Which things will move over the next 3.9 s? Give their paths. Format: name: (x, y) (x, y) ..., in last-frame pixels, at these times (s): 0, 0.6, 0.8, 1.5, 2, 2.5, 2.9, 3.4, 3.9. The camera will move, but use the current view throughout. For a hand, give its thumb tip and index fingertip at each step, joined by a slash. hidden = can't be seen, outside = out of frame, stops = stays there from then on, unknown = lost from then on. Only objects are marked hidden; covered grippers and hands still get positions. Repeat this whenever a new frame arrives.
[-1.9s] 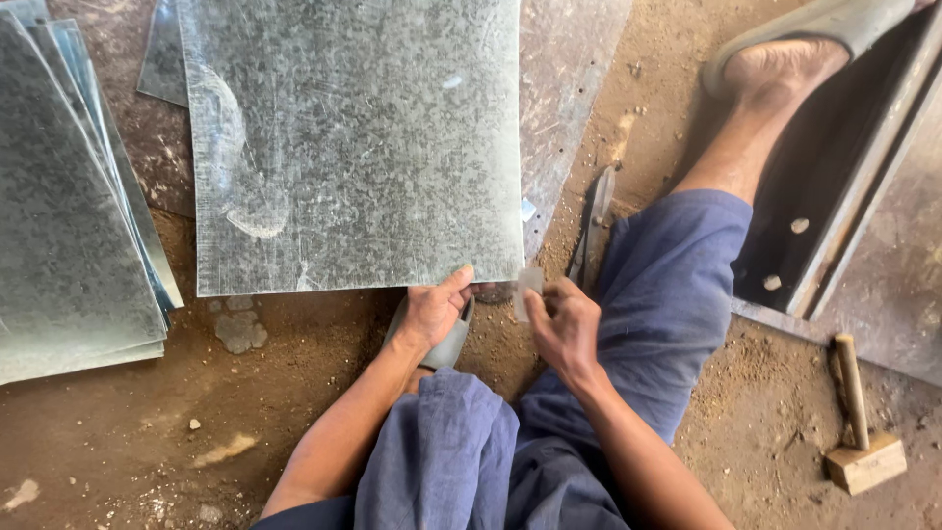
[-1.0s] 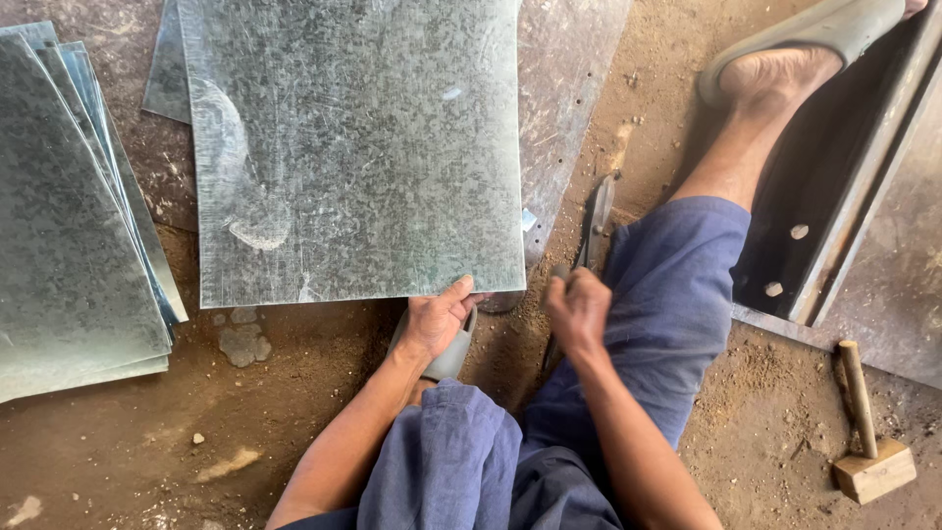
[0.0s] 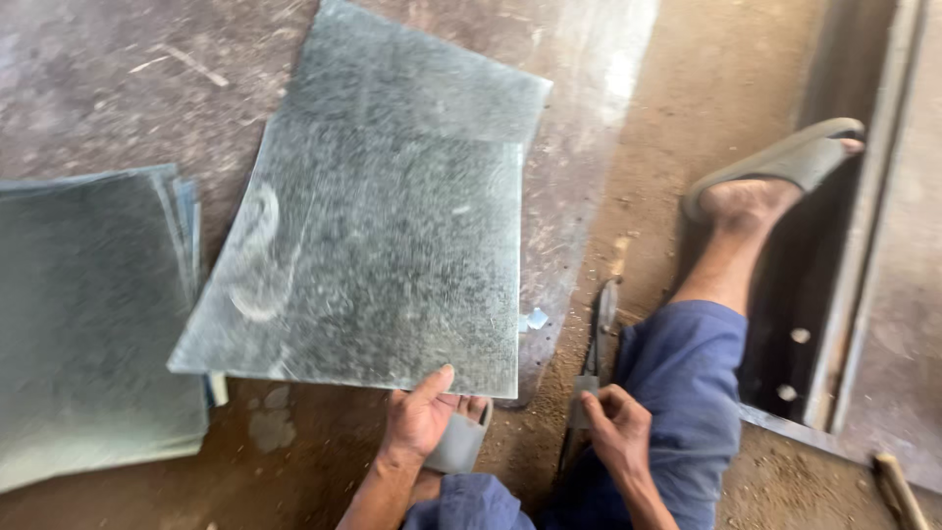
galvanized metal sheet with white smudge: (375, 253) (63, 298) (76, 314) (112, 310) stops
galvanized metal sheet with thin scratch: (412, 91) (412, 91) (412, 91) (412, 91) (364, 212) (409, 230) (428, 226) (431, 231) (445, 229)
small notched metal marking gauge: (584, 400) (585, 391) (587, 394) (591, 400) (582, 375) (571, 347) (562, 347) stops
left hand: (447, 371)/(452, 360) (122, 397)/(115, 394) (136, 417)/(120, 424) (438, 280)/(410, 280) (451, 278)/(458, 268) (464, 345)/(489, 359) (484, 335)/(474, 323) (486, 341)/(467, 315) (490, 384)/(489, 382)
right hand: (586, 393)/(587, 406) (583, 382)/(587, 389) (586, 382)/(591, 392) (581, 382)/(589, 392) (540, 333)/(541, 329) (548, 324)/(538, 333) (525, 339)/(529, 351) (517, 344)/(541, 372) (532, 346)/(538, 353)

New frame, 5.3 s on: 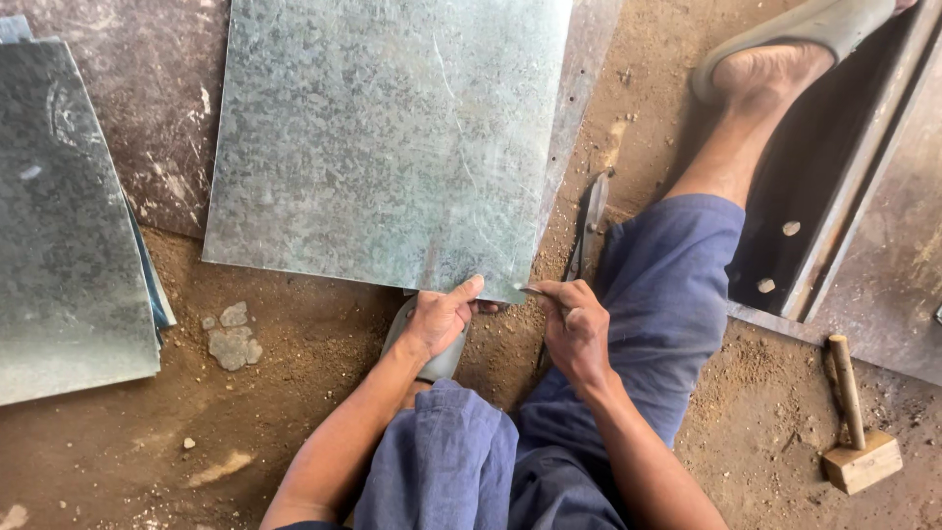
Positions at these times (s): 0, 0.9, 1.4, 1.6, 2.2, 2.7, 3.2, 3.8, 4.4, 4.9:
galvanized metal sheet with thin scratch: (386, 125) (382, 121) (376, 124) (376, 121) (309, 82) (345, 99) (345, 99) (360, 131) stops
small notched metal marking gauge: (530, 290) (523, 319) (539, 314) (502, 314) (572, 317) (572, 304) (558, 307) (531, 287) (504, 283) (500, 310)
left hand: (478, 281)/(483, 263) (477, 281)/(477, 265) (482, 278)/(485, 282) (477, 280)/(480, 274) (321, 288)/(326, 243) (256, 236)/(249, 226) (457, 263)/(464, 267) (464, 285)/(468, 264) stops
right hand: (540, 293)/(535, 282) (525, 313)/(535, 309) (544, 294)/(553, 310) (502, 299)/(516, 314) (578, 302)/(587, 320) (578, 293)/(573, 294) (560, 304)/(555, 295) (536, 290)/(535, 279) (515, 278)/(512, 277) (511, 309)/(510, 307)

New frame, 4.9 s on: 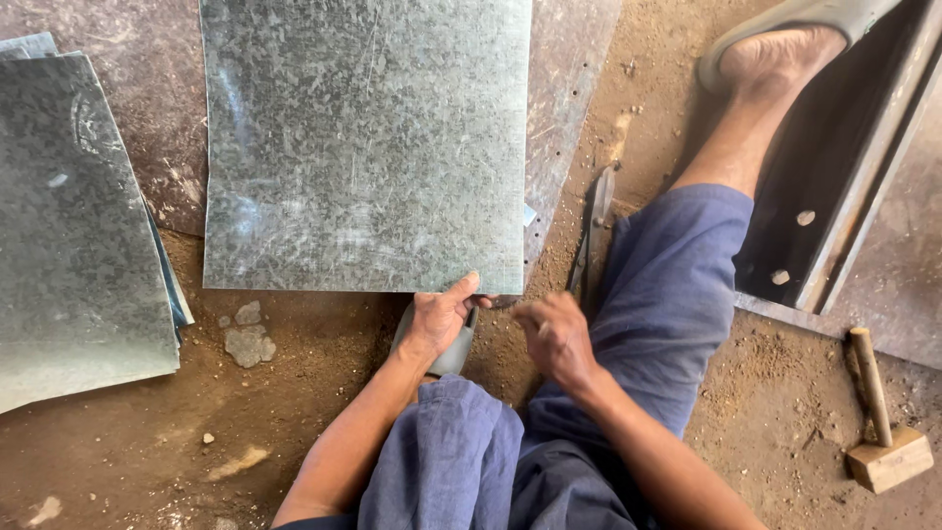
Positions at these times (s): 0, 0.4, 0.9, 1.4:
galvanized metal sheet with thin scratch: (365, 127) (361, 127) (357, 126) (331, 139)
small notched metal marking gauge: (508, 306) (500, 282) (496, 283) (578, 300)
left hand: (473, 277)/(479, 267) (471, 276)/(480, 276) (471, 274)/(477, 271) (433, 303)/(434, 262)
right hand: (519, 306)/(517, 303) (497, 284)/(506, 301) (491, 282)/(506, 302) (582, 289)/(589, 306)

